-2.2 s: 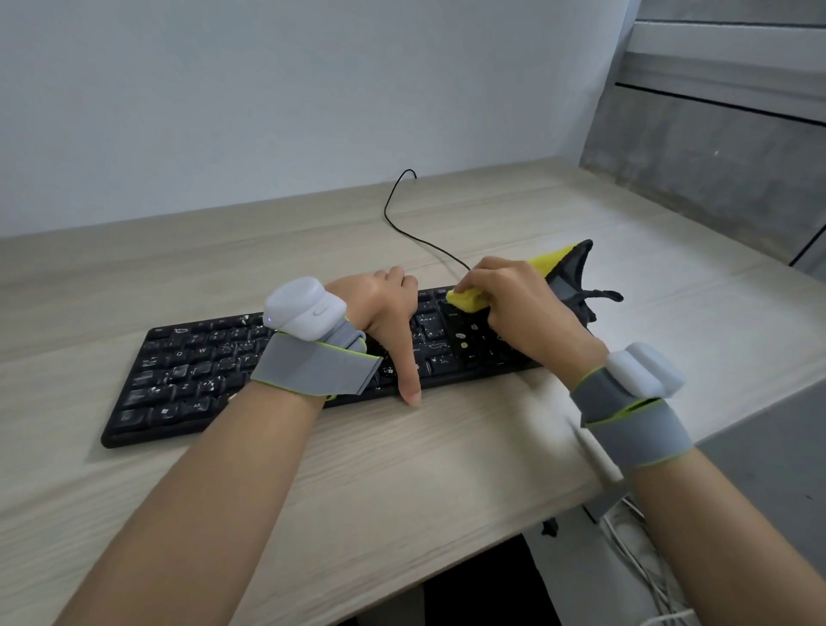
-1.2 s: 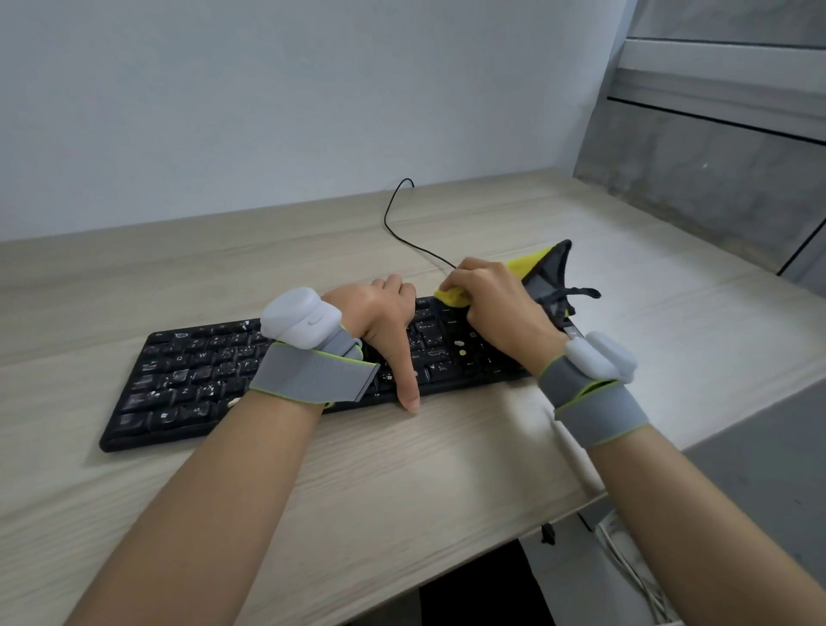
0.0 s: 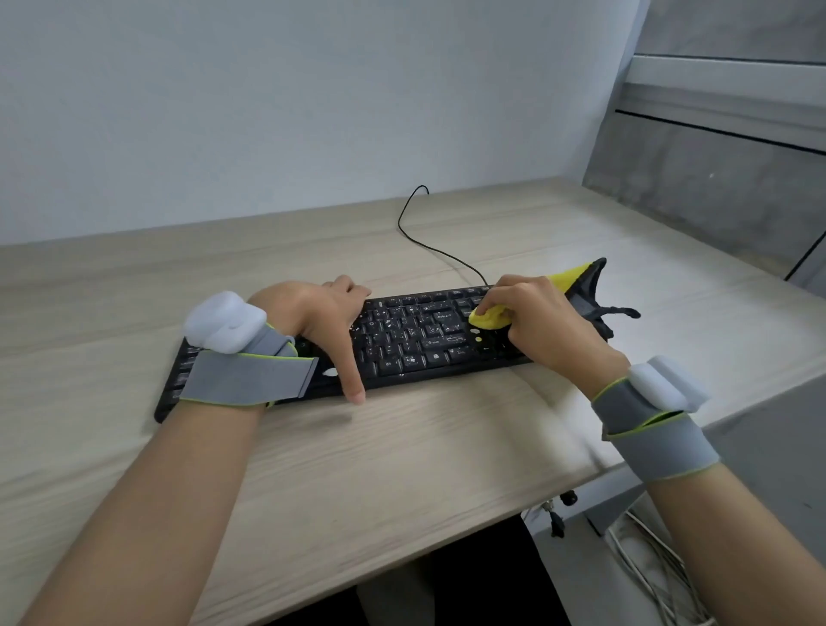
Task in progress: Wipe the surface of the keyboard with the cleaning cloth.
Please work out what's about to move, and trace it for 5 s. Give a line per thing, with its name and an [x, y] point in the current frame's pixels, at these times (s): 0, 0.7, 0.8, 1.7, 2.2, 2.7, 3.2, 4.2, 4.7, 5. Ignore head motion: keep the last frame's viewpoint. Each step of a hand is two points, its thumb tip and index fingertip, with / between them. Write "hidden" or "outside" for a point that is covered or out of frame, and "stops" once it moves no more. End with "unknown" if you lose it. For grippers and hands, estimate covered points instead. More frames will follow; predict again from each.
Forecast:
yellow and grey cleaning cloth: [564, 288] [540, 334] [520, 327] [527, 324] [512, 318] [516, 318] [517, 316] [507, 292] [515, 289] [513, 287]
right hand: [527, 317]/[480, 309] [484, 353]/[447, 325] [465, 352]/[426, 327] [474, 351]/[427, 327] [474, 359]/[417, 343] [481, 362]/[425, 348] [470, 346]/[423, 323] [468, 323]/[420, 307] [479, 321]/[431, 312] [472, 314]/[428, 299]

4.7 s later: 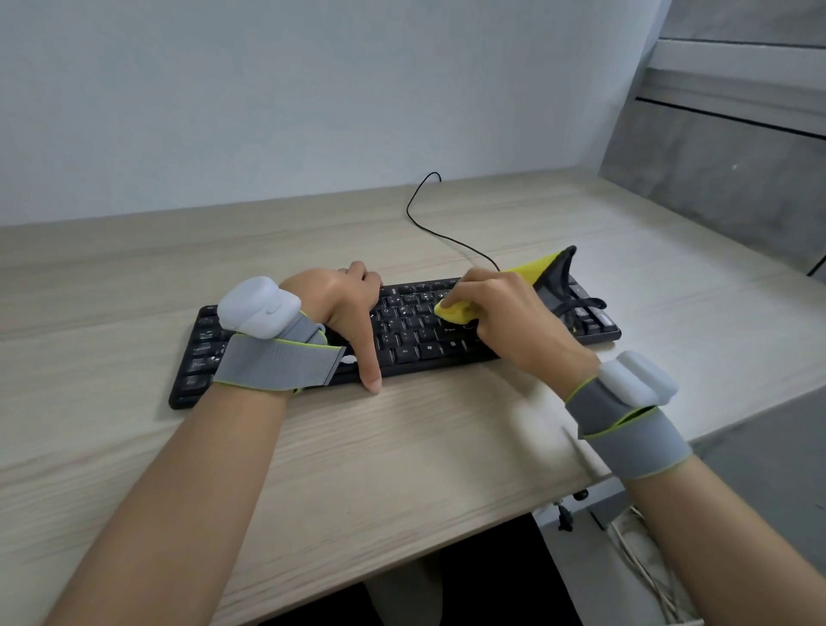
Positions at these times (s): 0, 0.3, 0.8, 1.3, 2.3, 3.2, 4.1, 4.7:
yellow and grey cleaning cloth: [533, 280] [531, 278] [529, 270] [524, 262] [529, 264] [507, 256] [500, 257] [494, 260]
right hand: [495, 312]/[445, 302] [487, 306]/[442, 289] [488, 297]/[443, 286] [486, 290]/[443, 285] [484, 283]/[445, 274] [469, 285]/[426, 287] [457, 293]/[419, 302] [438, 280]/[404, 279]

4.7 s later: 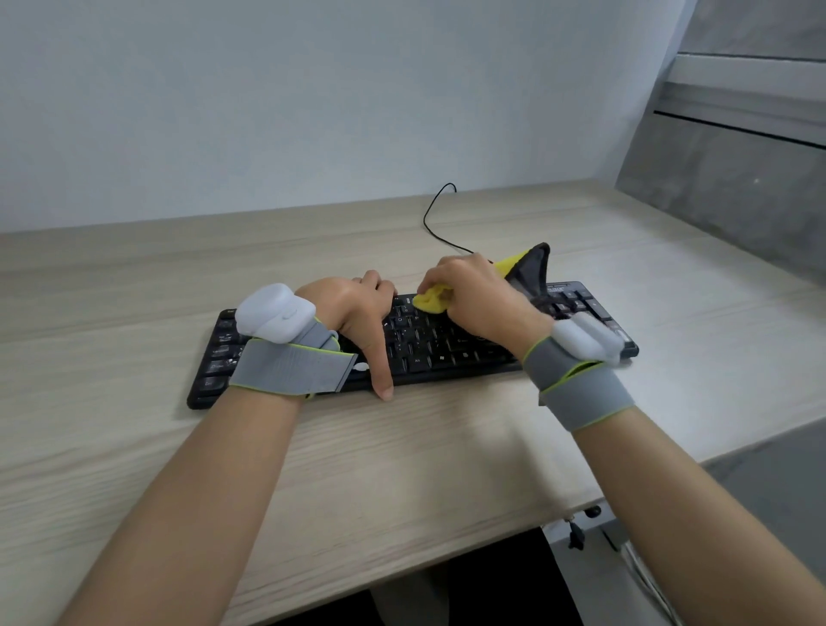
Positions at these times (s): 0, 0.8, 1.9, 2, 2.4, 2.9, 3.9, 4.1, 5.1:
yellow and grey cleaning cloth: [508, 271] [472, 275] [461, 279] [468, 277] [438, 295] [441, 288] [446, 267] [440, 270] [427, 263]
left hand: [390, 402]/[386, 305] [312, 405]/[315, 311] [312, 407]/[318, 313] [311, 405]/[318, 311] [310, 407]/[316, 308] [313, 404]/[320, 306] [312, 406]/[314, 310] stops
right hand: [452, 290]/[418, 289] [437, 317]/[401, 322] [453, 325]/[405, 335] [447, 318]/[397, 323] [437, 345]/[386, 364] [437, 340]/[386, 352] [420, 298]/[373, 301] [413, 307]/[364, 309] [400, 291]/[359, 298]

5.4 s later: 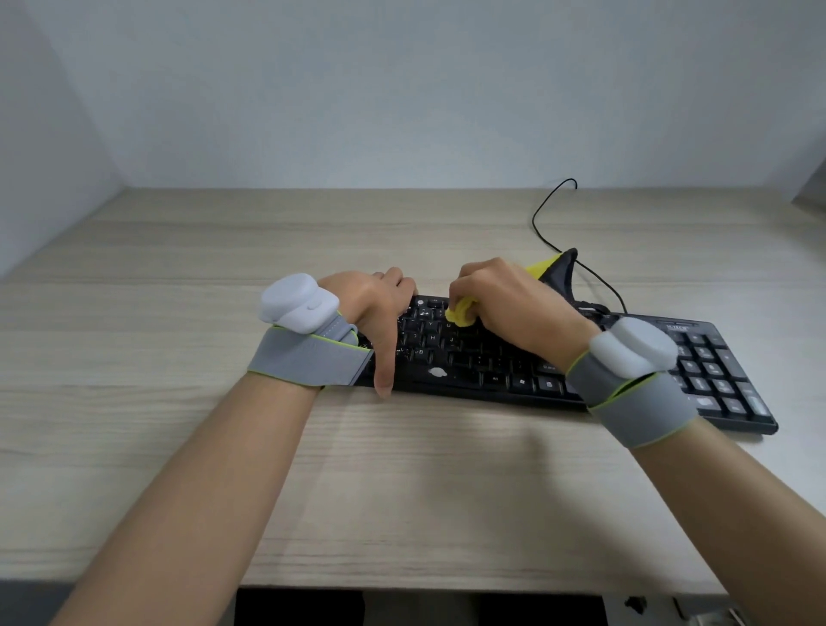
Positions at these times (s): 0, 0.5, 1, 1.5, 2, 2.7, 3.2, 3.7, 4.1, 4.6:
yellow and grey cleaning cloth: [538, 275] [539, 281] [527, 279] [522, 278] [508, 277] [511, 278] [507, 278] [510, 279] [510, 289] [505, 294]
left hand: [385, 396]/[403, 299] [385, 397]/[403, 300] [386, 396]/[406, 298] [389, 399]/[407, 301] [393, 398]/[406, 303] [384, 398]/[407, 278] [305, 385]/[341, 274] [298, 385]/[336, 284] stops
right hand: [488, 296]/[452, 300] [485, 291]/[452, 293] [469, 296]/[436, 302] [465, 288]/[438, 288] [454, 284]/[424, 278] [452, 280]/[431, 276] [458, 283]/[431, 277] [460, 291]/[427, 287] [461, 299]/[426, 292] [451, 308]/[414, 304]

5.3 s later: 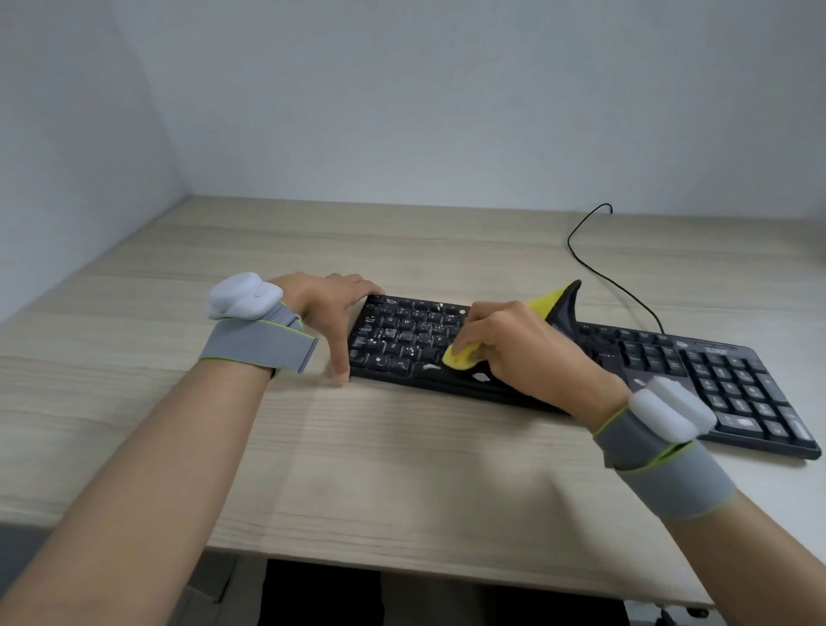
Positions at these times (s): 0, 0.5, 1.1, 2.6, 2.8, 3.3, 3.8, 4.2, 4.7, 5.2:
yellow and grey cleaning cloth: [538, 311] [532, 311] [526, 305] [521, 280] [512, 278] [508, 276] [466, 275] [525, 281] [477, 277] [517, 287]
right hand: [491, 346]/[453, 348] [481, 339]/[441, 340] [475, 339]/[437, 344] [471, 294]/[443, 295] [460, 292]/[431, 293] [468, 295]/[434, 298] [421, 291]/[392, 293] [481, 299]/[450, 304] [428, 297]/[400, 300] [465, 307]/[436, 306]

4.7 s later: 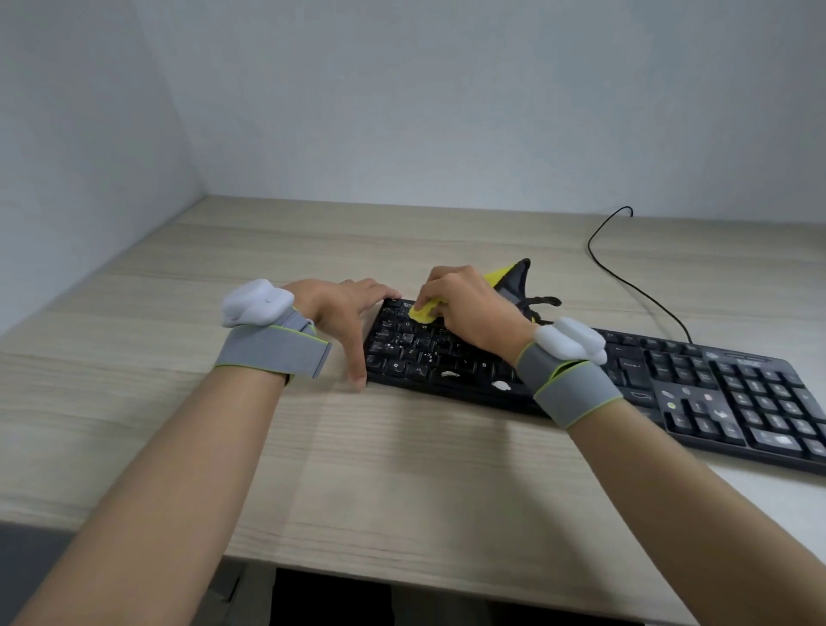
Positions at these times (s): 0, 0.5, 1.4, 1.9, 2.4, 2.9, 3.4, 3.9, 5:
yellow and grey cleaning cloth: [497, 283] [539, 293] [539, 301] [509, 297] [513, 297] [489, 314] [484, 309] [490, 304] [502, 288]
right hand: [446, 303]/[418, 304] [484, 312]/[454, 312] [492, 319]/[453, 320] [470, 317]/[431, 313] [468, 318]/[431, 317] [454, 349]/[410, 352] [455, 346]/[412, 353] [459, 342]/[419, 348] [461, 303]/[425, 301]

